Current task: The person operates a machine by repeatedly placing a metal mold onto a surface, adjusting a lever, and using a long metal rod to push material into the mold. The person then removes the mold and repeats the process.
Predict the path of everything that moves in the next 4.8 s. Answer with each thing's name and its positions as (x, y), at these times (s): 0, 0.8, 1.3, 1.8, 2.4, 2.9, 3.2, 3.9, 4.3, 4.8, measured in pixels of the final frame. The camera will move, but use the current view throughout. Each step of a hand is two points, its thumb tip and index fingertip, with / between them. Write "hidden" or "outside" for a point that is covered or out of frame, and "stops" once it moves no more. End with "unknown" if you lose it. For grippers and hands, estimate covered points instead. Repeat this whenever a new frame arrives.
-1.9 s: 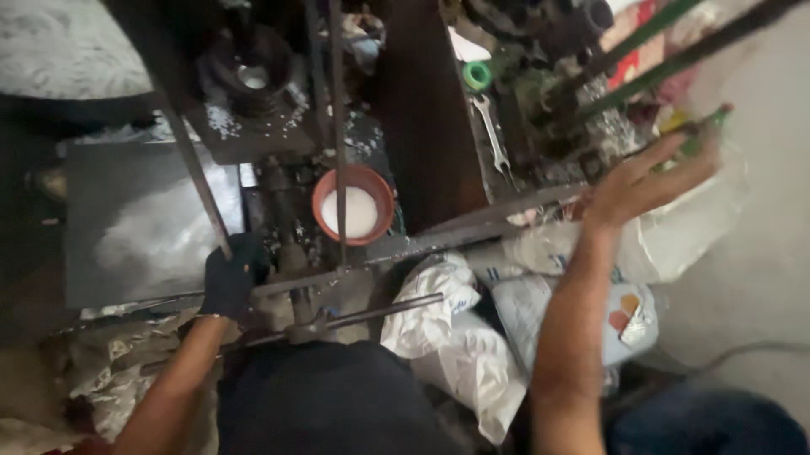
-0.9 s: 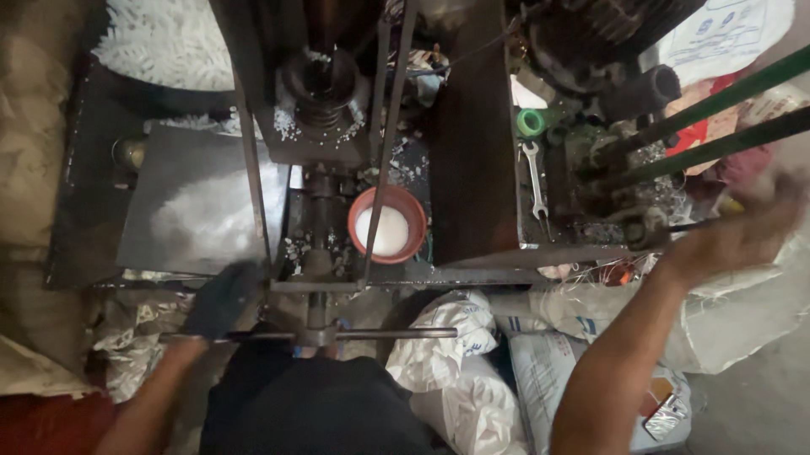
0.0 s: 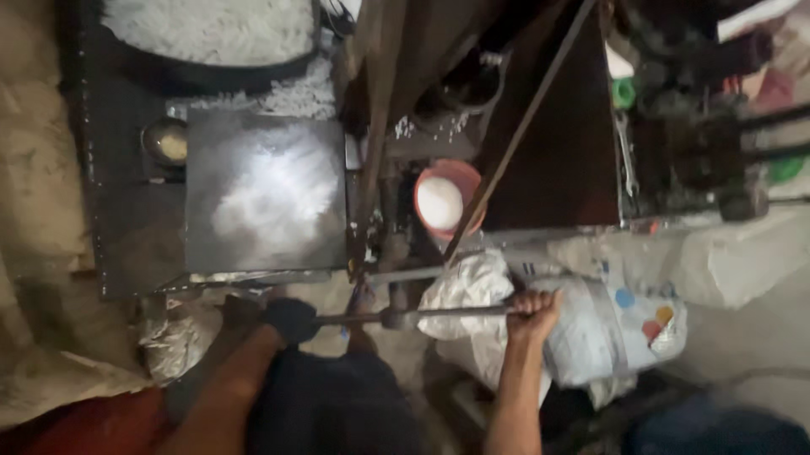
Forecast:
metal mold block with pins: hidden hidden hidden hidden (256, 188) (266, 193) (266, 193) (266, 193) (271, 195) (269, 210)
flat metal mold half: hidden hidden hidden hidden hidden (286, 217) (300, 232) hidden hidden hidden
left hand: (315, 325)/(307, 322) (252, 243)/(262, 243) (346, 189)/(339, 163) (360, 163)/(353, 144) (252, 217)/(227, 195) (235, 259)/(234, 246) (290, 258)/(284, 223) (357, 170)/(357, 161) (286, 192)/(289, 177) (273, 204)/(276, 187)
right hand: (565, 288)/(547, 306) (261, 312)/(265, 312) (421, 162)/(422, 162) (408, 171)/(402, 172) (300, 248)/(305, 230) (262, 232)/(306, 185) (281, 254)/(313, 205) (402, 231)/(407, 225) stops

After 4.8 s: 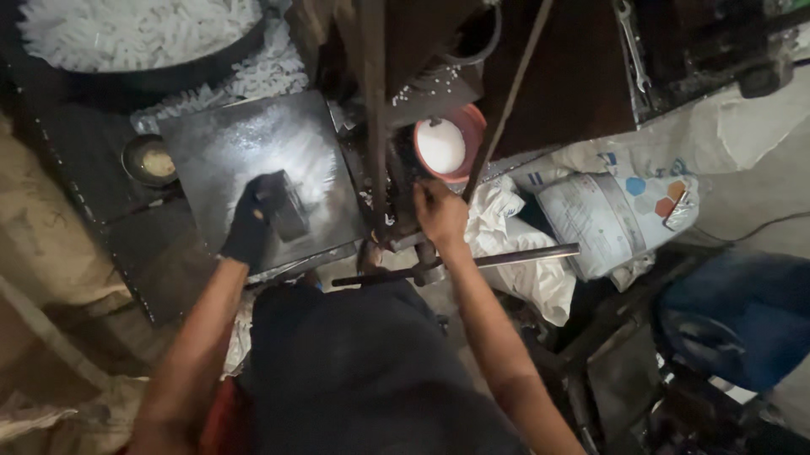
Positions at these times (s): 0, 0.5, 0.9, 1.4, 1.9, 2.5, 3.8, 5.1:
metal mold block with pins: (281, 205) (317, 196) (325, 186) (245, 200) (254, 195) (256, 190) (255, 207) (264, 196)
flat metal mold half: hidden hidden hidden (274, 194) (276, 201) (277, 198) (267, 191) (317, 203)
left hand: (283, 197)/(278, 177) (330, 221)/(307, 161) (331, 212)/(324, 168) (265, 213)/(238, 167) (247, 178)/(247, 177) (247, 187)/(242, 176) (272, 223)/(250, 210) (311, 236)/(295, 217)
right hand: (417, 186)/(421, 184) (417, 189)/(420, 183) (415, 190)/(418, 184) (361, 234)/(356, 230) (290, 205)/(288, 208) (327, 216)/(322, 219) (268, 192)/(252, 181) (336, 235)/(338, 200)

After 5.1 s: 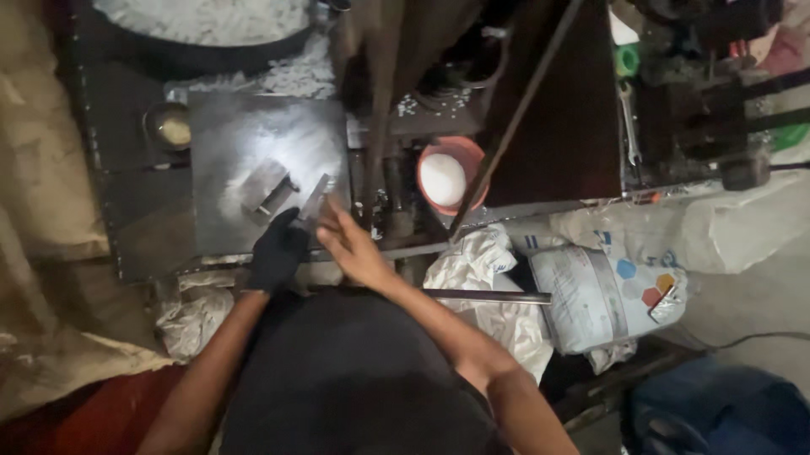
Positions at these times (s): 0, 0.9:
left hand: (301, 232)/(291, 211) (236, 132)/(236, 120)
right hand: (324, 234)/(335, 204) (294, 133)/(294, 127)

